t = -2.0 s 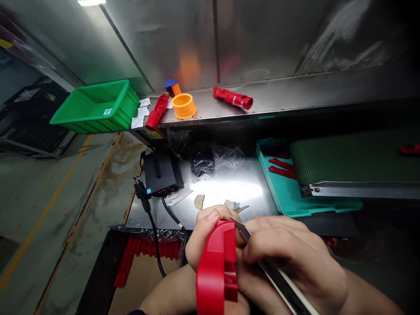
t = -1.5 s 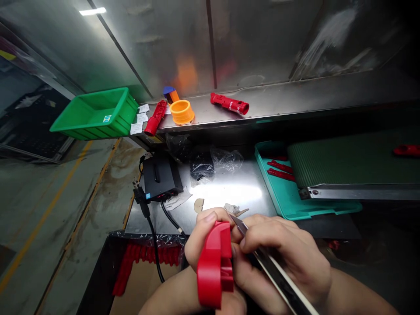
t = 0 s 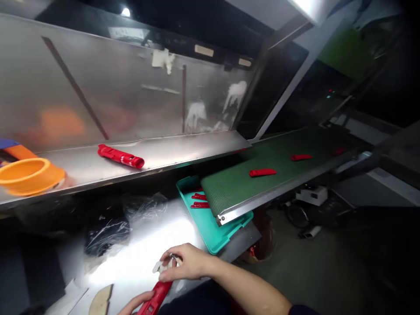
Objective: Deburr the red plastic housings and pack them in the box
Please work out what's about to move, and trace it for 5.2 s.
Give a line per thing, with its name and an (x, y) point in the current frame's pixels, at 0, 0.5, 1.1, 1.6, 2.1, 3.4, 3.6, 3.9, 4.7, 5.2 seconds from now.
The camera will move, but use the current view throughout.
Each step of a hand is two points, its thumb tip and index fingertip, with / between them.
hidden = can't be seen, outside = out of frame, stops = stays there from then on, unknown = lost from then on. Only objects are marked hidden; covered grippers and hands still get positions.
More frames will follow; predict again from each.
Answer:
red plastic housing: (156, 297) (140, 312) outside (146, 296) outside outside outside outside outside outside
flush cutters with beige handles: (173, 260) (181, 274) (152, 294) (176, 271) outside outside outside outside outside hidden
right hand: (162, 281)/(162, 262) (172, 270)/(167, 271) (135, 306)/(136, 281) (155, 275)/(160, 246) (155, 314)/(165, 279) outside outside (122, 306)/outside outside/(63, 297) outside

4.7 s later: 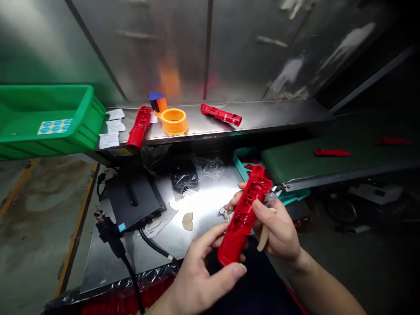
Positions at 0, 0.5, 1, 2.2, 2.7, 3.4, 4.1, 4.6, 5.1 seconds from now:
red plastic housing: (244, 215) (227, 226) (234, 224) (219, 205) (216, 205) (240, 199) (284, 191) (290, 188) (285, 196)
flush cutters with beige handles: (268, 219) (247, 212) (254, 202) (256, 228) (261, 221) (279, 208) (315, 191) (331, 190) (318, 193)
left hand: (241, 268)/(233, 224) (240, 314)/(223, 231) (242, 297)/(224, 227) (217, 231)/(210, 215) (217, 233)/(210, 213) (246, 233)/(242, 210) (291, 220)/(291, 195) (303, 220)/(303, 194) (319, 246)/(294, 202)
right hand: (255, 201)/(242, 188) (238, 195)/(213, 190) (245, 201)/(216, 192) (235, 222)/(227, 226) (230, 218)/(233, 219) (253, 216)/(251, 207) (296, 206)/(300, 199) (307, 201)/(311, 197) (301, 204)/(298, 205)

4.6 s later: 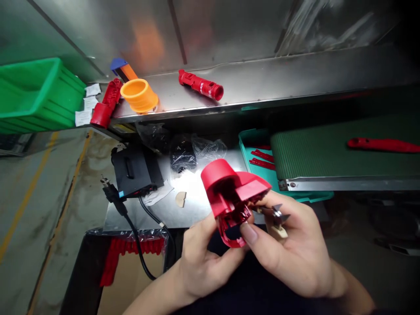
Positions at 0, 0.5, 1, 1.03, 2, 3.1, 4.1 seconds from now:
red plastic housing: (231, 199) (216, 210) (212, 213) (213, 214) (150, 207) (141, 227) (137, 225)
flush cutters with beige handles: (277, 220) (258, 218) (249, 221) (249, 220) (234, 242) (235, 215) (240, 202)
left hand: (245, 241)/(240, 213) (241, 284)/(218, 222) (230, 273)/(214, 224) (229, 271)/(215, 225) (148, 191)/(165, 207) (134, 204)/(163, 219) (130, 198)/(153, 195)
right hand: (236, 225)/(239, 223) (221, 228)/(218, 228) (209, 237)/(215, 235) (208, 235)/(215, 235) (226, 235)/(213, 226) (220, 214)/(230, 224) (234, 200)/(237, 198)

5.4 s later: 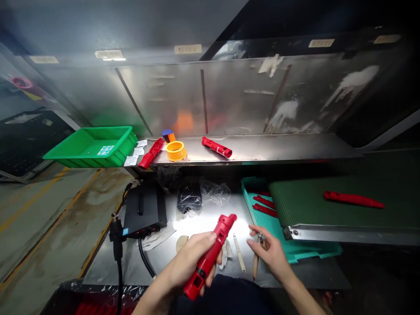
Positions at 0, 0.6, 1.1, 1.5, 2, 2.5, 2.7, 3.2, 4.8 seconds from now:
red plastic housing: (210, 256) (212, 253) (198, 253) (177, 241) (145, 265) (171, 255) (185, 255) (205, 257) hidden
flush cutters with beige handles: (258, 251) (247, 249) (262, 259) (264, 266) hidden hidden hidden hidden hidden
white wiping cloth: (226, 253) (226, 253) (226, 253) (226, 253) (212, 256) (163, 228) (183, 237) (215, 227) (227, 244)
left hand: (217, 232)/(225, 255) (221, 261)/(223, 238) (212, 251)/(208, 227) (184, 230)/(181, 219) (151, 247)/(155, 248) (182, 260)/(181, 267) (195, 266)/(191, 268) (211, 277)/(213, 251) unknown
right hand: (247, 239)/(248, 230) (238, 239)/(240, 233) (236, 252)/(239, 247) (235, 246)/(238, 243) (209, 246)/(213, 245) (170, 220)/(172, 221) (184, 227)/(186, 232) (216, 226)/(211, 226) (224, 244)/(222, 245)

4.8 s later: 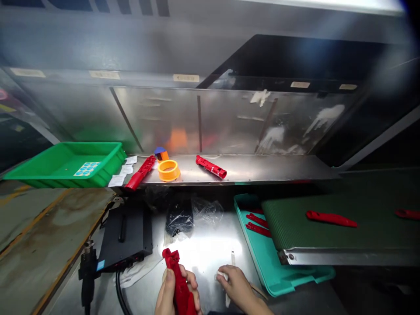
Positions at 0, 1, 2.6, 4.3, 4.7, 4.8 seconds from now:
white wiping cloth: (222, 277) (199, 302) stops
right hand: (218, 276)/(215, 277) (143, 267)/(145, 267) unknown

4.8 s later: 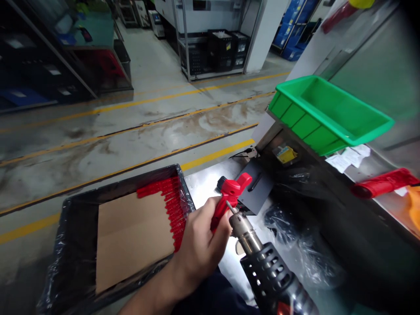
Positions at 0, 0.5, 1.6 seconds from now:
red plastic housing: (228, 198) (209, 207) (165, 186)
black hot air gun: hidden (289, 219) (217, 181)
left hand: (230, 216)/(225, 225) (197, 192)/(220, 193) (156, 176)/(169, 172)

